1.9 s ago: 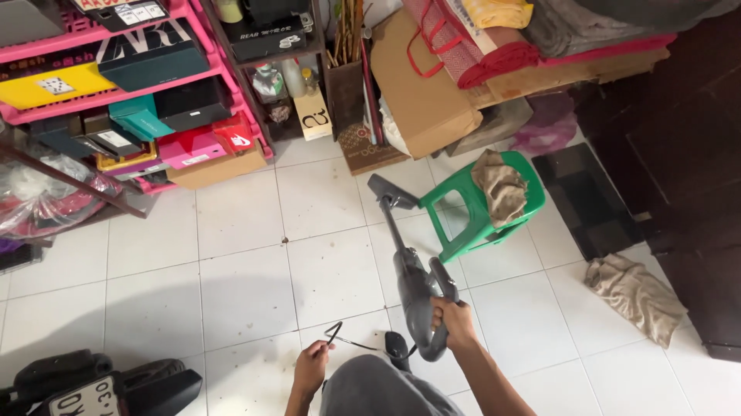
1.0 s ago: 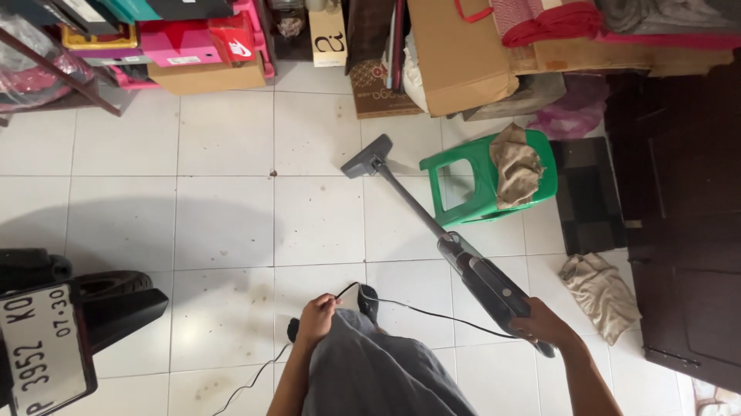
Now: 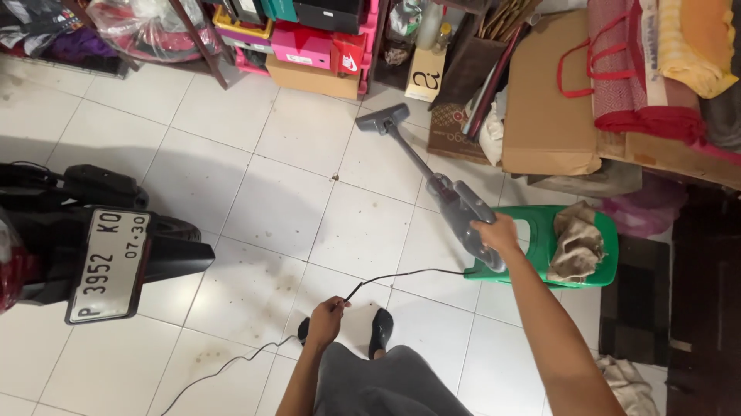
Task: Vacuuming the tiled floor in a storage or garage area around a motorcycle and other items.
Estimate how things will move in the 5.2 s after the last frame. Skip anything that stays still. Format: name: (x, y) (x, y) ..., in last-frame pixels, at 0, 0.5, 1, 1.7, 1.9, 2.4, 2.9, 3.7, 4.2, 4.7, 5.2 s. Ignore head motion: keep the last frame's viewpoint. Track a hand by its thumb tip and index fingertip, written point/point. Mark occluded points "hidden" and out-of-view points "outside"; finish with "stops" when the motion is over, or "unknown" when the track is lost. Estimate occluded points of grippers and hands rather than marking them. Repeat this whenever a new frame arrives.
gray stick vacuum cleaner: (452, 206) (533, 280) (487, 277) (418, 196) (423, 186) (419, 192) (354, 188) (467, 254) (378, 234) (299, 187) (268, 166)
black vacuum power cord: (360, 284) (382, 301) (383, 299) (344, 290) (341, 292) (345, 302) (300, 314) (346, 306) (323, 310) (285, 317) (268, 321)
left hand: (341, 303)/(348, 306) (361, 307)/(366, 312) (365, 308)/(371, 312) (330, 309)/(337, 310) (327, 312)/(334, 311) (328, 317)/(335, 319) (295, 335)/(303, 334) (329, 318)/(337, 321) (309, 325)/(317, 326) (274, 339)/(284, 339) (260, 344)/(269, 344)
right hand: (471, 225)/(477, 226) (586, 321)/(583, 300) (533, 299)/(540, 299) (442, 195)/(448, 203) (445, 193)/(453, 196) (444, 195)/(453, 200) (377, 188)/(381, 190) (527, 266)/(525, 252) (417, 240)/(426, 242) (320, 187)/(326, 189) (288, 168)/(295, 173)

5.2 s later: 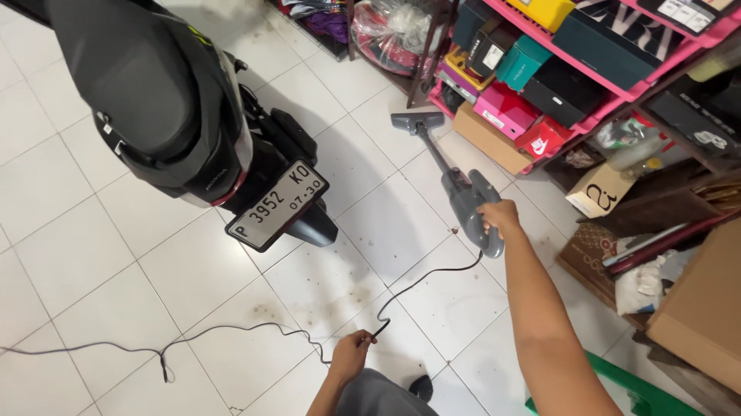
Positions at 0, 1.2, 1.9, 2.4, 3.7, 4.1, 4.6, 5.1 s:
gray stick vacuum cleaner: (463, 199) (592, 323) (482, 246) (389, 171) (572, 331) (506, 235) (419, 125) (368, 122)
black vacuum power cord: (384, 324) (471, 352) (412, 324) (360, 267) (443, 306) (432, 277) (388, 195) (365, 180)
left hand: (369, 338)/(373, 343) (453, 357)/(452, 359) (396, 330)/(398, 333) (345, 279)/(348, 283) (428, 303)/(428, 306) (417, 282)/(414, 281) (379, 205)/(382, 210) (361, 190)/(367, 193)
right hand: (479, 210)/(483, 217) (635, 380)/(635, 367) (517, 275)/(516, 260) (417, 198)/(420, 189) (632, 381)/(633, 366) (547, 272)/(546, 263) (455, 152)/(454, 150) (399, 139)/(398, 137)

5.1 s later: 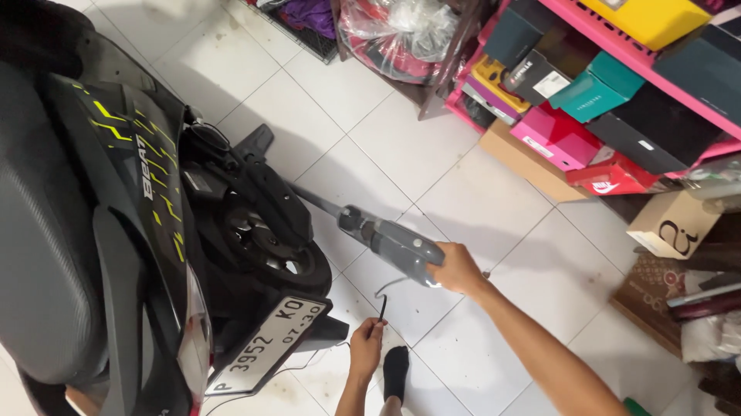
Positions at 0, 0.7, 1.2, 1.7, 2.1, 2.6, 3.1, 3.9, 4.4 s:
gray stick vacuum cleaner: (380, 237) (280, 151) (294, 153) (502, 307) (599, 398) (472, 271) (385, 181) (215, 145) (259, 158)
black vacuum power cord: (383, 304) (361, 285) (361, 297) (414, 343) (439, 367) (407, 330) (368, 310) (332, 297) (332, 317)
left hand: (380, 323)/(388, 324) (361, 306)/(369, 306) (361, 319)/(369, 318) (403, 362)/(405, 362) (423, 382)/(424, 379) (402, 354)/(408, 349) (365, 333)/(372, 328) (337, 319)/(343, 310) (333, 341)/(341, 333)
right hand: (429, 266)/(425, 255) (302, 164)/(308, 158) (321, 175)/(325, 166) (578, 375)/(581, 351) outside (533, 304)/(531, 293) (429, 203)/(431, 192) (237, 135)/(239, 141) (298, 172)/(296, 175)

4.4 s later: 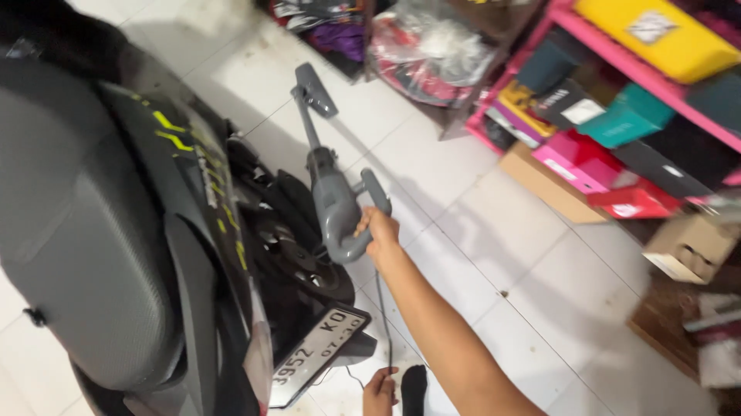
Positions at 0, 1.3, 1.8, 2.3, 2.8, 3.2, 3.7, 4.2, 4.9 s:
gray stick vacuum cleaner: (330, 194) outside outside outside outside outside outside outside outside
black vacuum power cord: (389, 350) outside outside outside outside outside outside outside outside
left hand: (392, 376)/(399, 367) outside outside outside outside outside outside outside outside
right hand: (366, 208)/(365, 210) outside outside outside outside outside outside outside outside

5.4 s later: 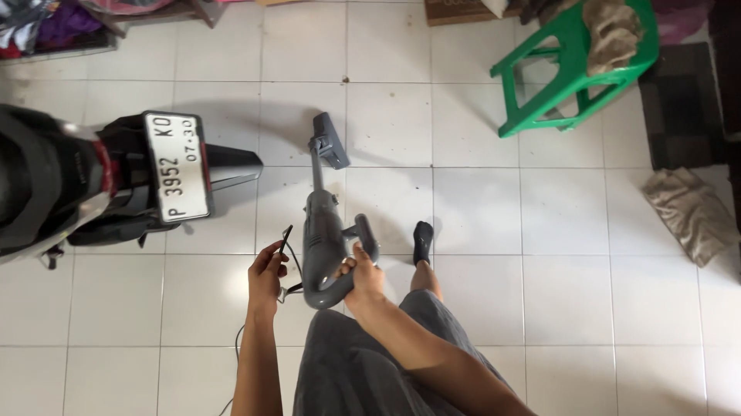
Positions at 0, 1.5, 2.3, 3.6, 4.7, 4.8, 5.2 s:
gray stick vacuum cleaner: (323, 231) (506, 82) (530, 127) (279, 324) (364, 294) (386, 276) (456, 233)
black vacuum power cord: (286, 235) (350, 197) (385, 218) (309, 327) (332, 269) (343, 259) (376, 235)
left hand: (278, 255)/(284, 243) (353, 182)/(356, 176) (373, 209)/(378, 205) (283, 377)/(288, 367) (317, 288)/(324, 282) (335, 273)/(341, 269) (378, 235)/(384, 233)
right hand: (356, 245)/(352, 250) (518, 87)/(524, 92) (580, 159)/(578, 144) (317, 318)/(313, 310) (410, 311)/(418, 298) (432, 305)/(432, 310) (490, 265)/(490, 273)

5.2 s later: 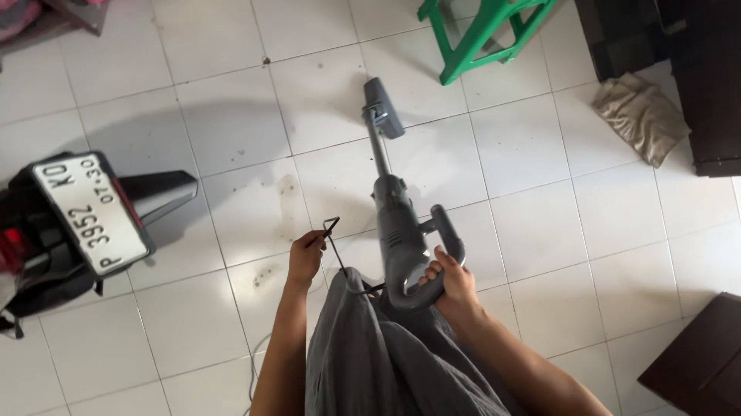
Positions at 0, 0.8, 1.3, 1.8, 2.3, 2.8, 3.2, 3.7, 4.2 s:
gray stick vacuum cleaner: (397, 222) (464, 106) (426, 51) (439, 34) (452, 32) (463, 46) (468, 35) (441, 55) (392, 56)
black vacuum power cord: (332, 224) (369, 161) (382, 110) (387, 56) (322, 155) stops
green plastic stool with brown rag: (486, 31) (486, 31) (486, 31) (486, 31) (486, 31) outside outside outside outside
left hand: (321, 236)/(329, 232) (367, 174)/(367, 174) (399, 124)/(394, 116) (437, 57)/(438, 73) (457, 57)/(458, 69) (478, 77)/(482, 89) (482, 60)/(488, 73) (443, 82)/(447, 97) (390, 75)/(378, 91)
right hand: (438, 248)/(439, 256) (484, 133)/(489, 137) (422, 76)/(425, 81) (432, 82)/(434, 80) (514, 2)/(510, 6) outside/(534, 5) outside outside outside

